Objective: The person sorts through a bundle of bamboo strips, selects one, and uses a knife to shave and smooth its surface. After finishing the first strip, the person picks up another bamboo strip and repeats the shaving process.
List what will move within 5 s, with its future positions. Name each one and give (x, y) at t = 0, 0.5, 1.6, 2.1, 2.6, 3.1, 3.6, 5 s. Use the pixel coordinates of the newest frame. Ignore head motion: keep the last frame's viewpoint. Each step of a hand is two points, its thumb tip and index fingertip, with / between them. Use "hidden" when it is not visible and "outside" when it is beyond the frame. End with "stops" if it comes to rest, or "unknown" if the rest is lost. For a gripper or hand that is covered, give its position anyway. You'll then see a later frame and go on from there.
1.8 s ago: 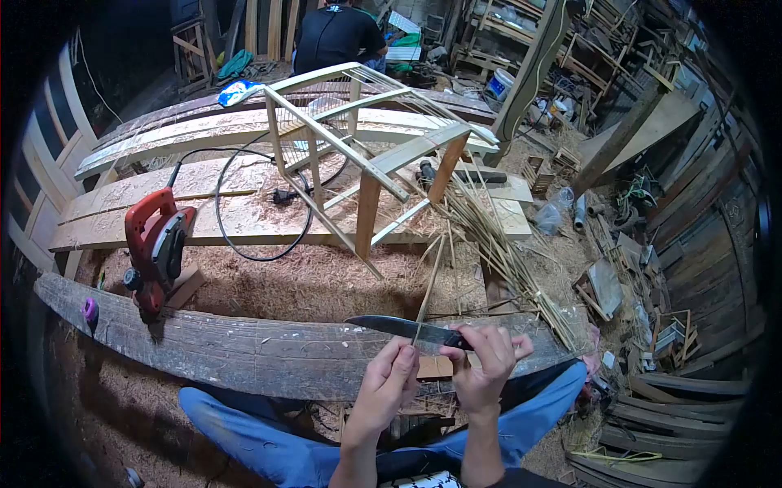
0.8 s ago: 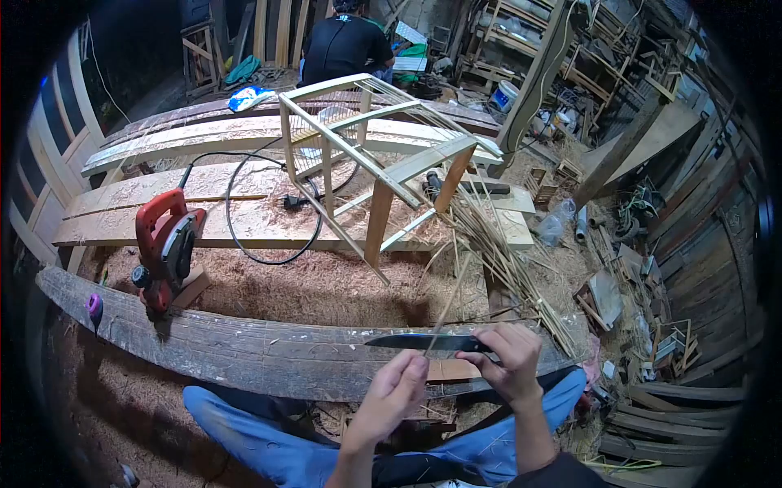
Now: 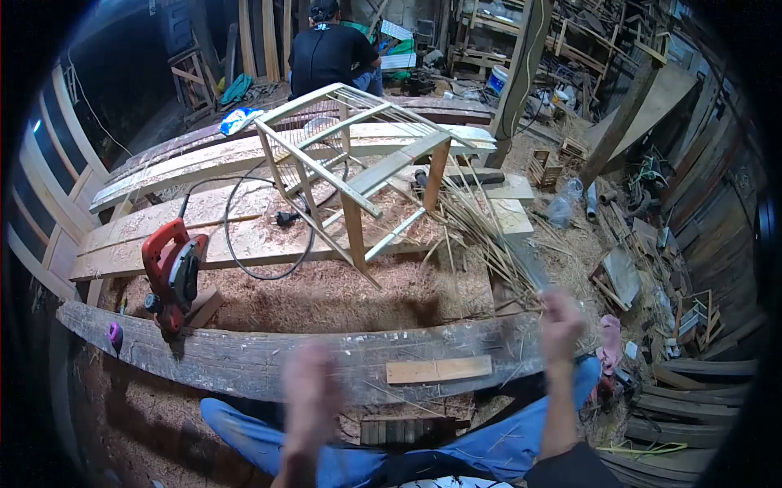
knife with black handle: (535, 274) (446, 315) (461, 304) (462, 303) (446, 301) (446, 302) (476, 309) (450, 313)
thin bamboo strip: (320, 354) (399, 334) (423, 334) (425, 336) (413, 335) (406, 338) (370, 338) (421, 346)
left hand: (321, 344)/(329, 366) (396, 333)/(404, 350) (416, 344)/(431, 349) (422, 347)/(434, 345) (414, 343)/(421, 336) (407, 342)/(412, 351) (380, 336)/(386, 348) (413, 348)/(415, 351)
right hand: (506, 321)/(518, 316) (457, 335)/(468, 326) (428, 330)/(431, 335) (431, 334)/(436, 335) (422, 336)/(422, 333) (417, 342)/(416, 342) (429, 351)/(433, 353) (427, 342)/(425, 344)

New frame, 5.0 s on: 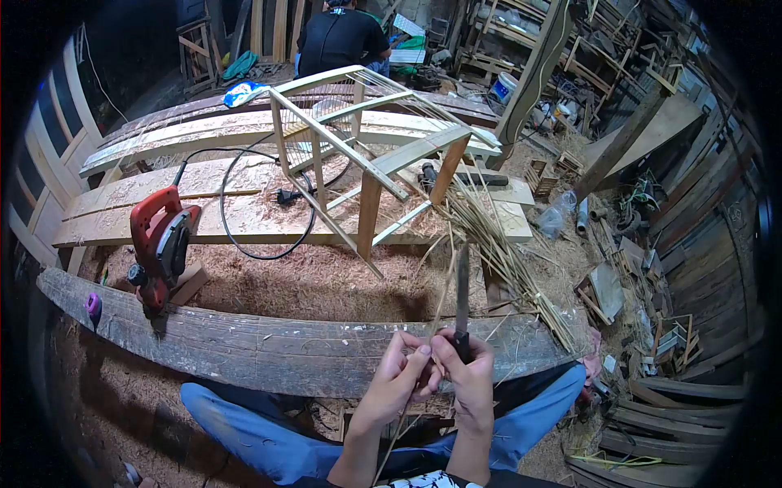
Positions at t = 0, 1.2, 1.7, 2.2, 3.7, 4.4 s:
knife with black handle: (462, 307) (568, 310) (499, 305) (498, 305) (411, 353) (464, 316)
thin bamboo strip: (430, 339) (535, 325) (518, 286) (509, 269) (473, 235) (480, 228)
left hand: (422, 341)/(424, 344) (453, 372)/(457, 368) (436, 357)/(438, 359) (442, 359)/(452, 360) (423, 357)/(428, 351) (413, 353)/(424, 347)
right hand: (437, 336)/(434, 338) (529, 323)/(522, 328) (460, 331)/(460, 328) (468, 327)/(464, 324) (422, 355)/(427, 338) (476, 325)/(478, 311)

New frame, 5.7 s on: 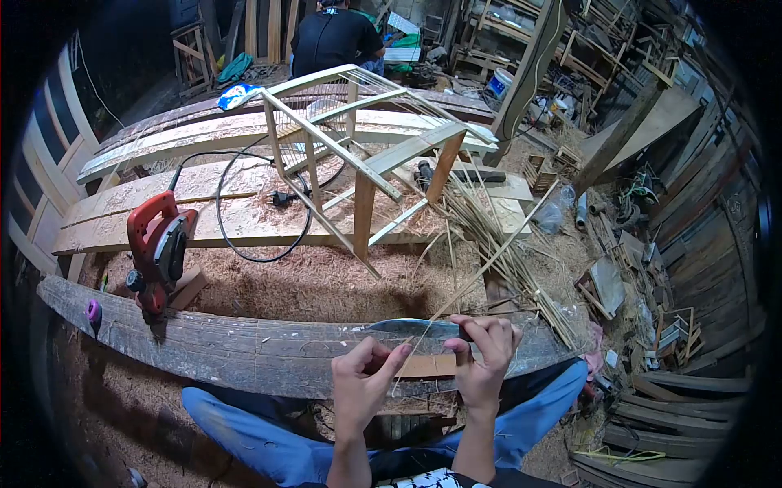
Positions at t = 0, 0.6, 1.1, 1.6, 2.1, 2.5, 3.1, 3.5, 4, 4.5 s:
knife with black handle: (428, 328) (466, 314) (427, 331) (407, 347) (418, 342) (448, 327) (463, 312) (415, 336) (420, 339) (415, 345)
thin bamboo strip: (479, 273) (457, 271) (456, 276) (456, 299) (452, 310) (452, 322) (436, 329) (411, 323) (420, 332) (430, 338)
left hand: (404, 343)/(390, 361) (384, 345)/(383, 338) (406, 353)/(408, 337) (407, 353)/(414, 361) (418, 356)/(421, 353) (416, 358)/(419, 351) (409, 354)/(414, 352) (413, 346)/(424, 343) (411, 346)/(418, 355) (421, 357)/(421, 355)
right hand: (439, 338)/(453, 319) (475, 325)/(487, 310) (436, 342)/(449, 324) (420, 355)/(433, 332) (430, 351)/(445, 328) (457, 338)/(472, 318) (472, 325)/(485, 311) (429, 343)/(440, 323) (432, 346)/(444, 326) (430, 350)/(440, 328)

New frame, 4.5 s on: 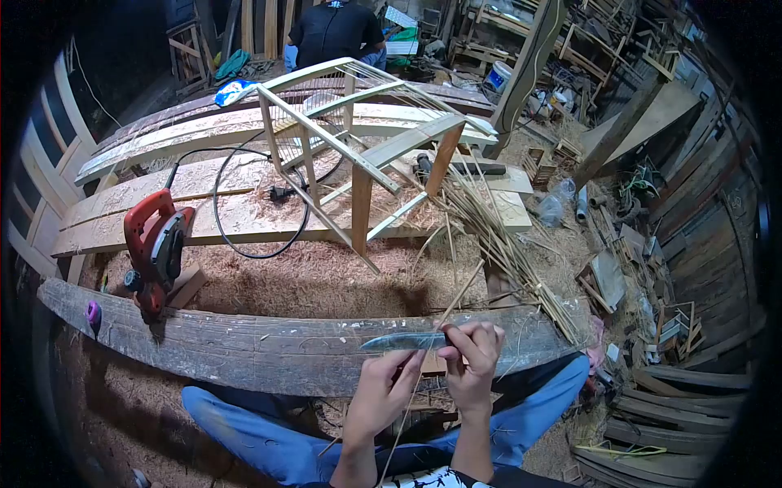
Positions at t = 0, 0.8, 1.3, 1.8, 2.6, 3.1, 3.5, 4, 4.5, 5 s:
knife with black handle: (415, 342) (423, 333) (479, 304) (435, 329) (438, 322) (424, 331) (442, 328) (476, 307) (466, 304) (490, 316)
thin bamboo strip: (430, 334) (423, 340) (374, 332) (387, 332) (407, 346) (417, 347) (418, 355) (405, 359) (393, 339) (429, 356)
left hand: (421, 354)/(421, 351) (419, 350)/(421, 344) (369, 338)/(384, 330) (386, 338)/(395, 330) (409, 343)/(415, 332) (421, 343)/(424, 342) (430, 349)/(431, 341) (417, 348)/(418, 344) (390, 338)/(396, 333) (422, 357)/(425, 354)
right hand: (430, 346)/(441, 324) (435, 339)/(447, 319) (493, 317)/(498, 304) (449, 339)/(456, 318) (450, 333)/(456, 315) (437, 341)/(444, 319) (453, 336)/(462, 318) (488, 319)/(492, 307) (478, 319)/(476, 311) (458, 322)/(456, 330)

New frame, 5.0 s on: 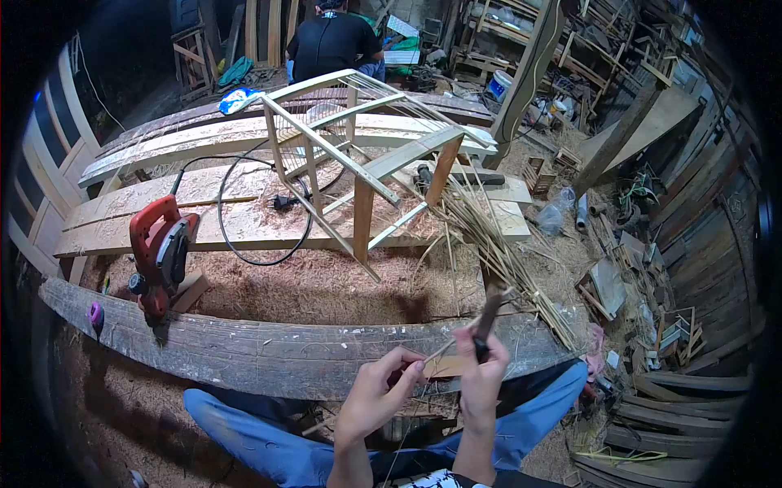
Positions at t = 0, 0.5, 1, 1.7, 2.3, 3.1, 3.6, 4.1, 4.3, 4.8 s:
knife with black handle: (486, 322) (420, 341) (396, 359) (440, 335) (416, 342) (411, 345) (420, 342) (434, 338) (422, 346) (415, 352)
thin bamboo strip: (428, 361) (424, 337) (425, 335) (380, 320) (372, 307) (428, 338) (415, 347) (401, 347) (403, 352) (403, 361)
left hand: (420, 362)/(424, 359) (407, 357)/(411, 352) (403, 359)/(408, 350) (368, 343)/(377, 341) (363, 335)/(374, 338) (413, 355)/(407, 363) (405, 356)/(405, 352) (397, 355)/(398, 350) (404, 353)/(407, 355) (404, 364)/(405, 364)
right hand: (455, 328)/(454, 336) (436, 345)/(440, 331) (407, 365)/(420, 346) (456, 343)/(460, 331) (427, 352)/(436, 335) (423, 354)/(439, 335) (434, 349)/(448, 332) (447, 346)/(461, 329) (433, 352)/(445, 335) (429, 360)/(441, 341)

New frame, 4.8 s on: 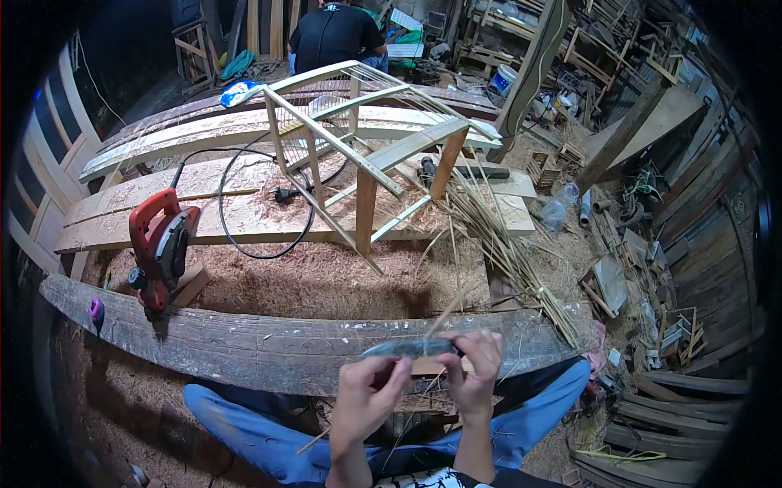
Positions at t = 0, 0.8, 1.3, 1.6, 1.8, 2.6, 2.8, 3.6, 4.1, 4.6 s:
knife with black handle: (418, 349) (417, 344) (520, 308) (416, 349) (406, 347) (465, 311) (435, 324) (394, 346) (406, 351) (393, 352)
thin bamboo strip: (406, 357) (400, 353) (331, 344) (383, 340) (400, 344) (365, 332) (377, 339) (393, 345) (392, 344) (415, 347)
left hand: (407, 360)/(408, 361) (398, 356)/(403, 358) (327, 347)/(337, 344) (381, 345)/(387, 338) (397, 354)/(398, 354) (360, 344)/(366, 348) (375, 339)/(383, 344) (390, 353)/(398, 362) (391, 349)/(400, 353) (409, 361)/(409, 365)
right hand: (432, 357)/(444, 338) (429, 350)/(442, 331) (525, 318)/(528, 314) (429, 358)/(442, 339) (419, 357)/(434, 333) (479, 324)/(485, 317) (448, 333)/(457, 320) (413, 349)/(428, 332) (418, 358)/(428, 339) (410, 359)/(425, 336)

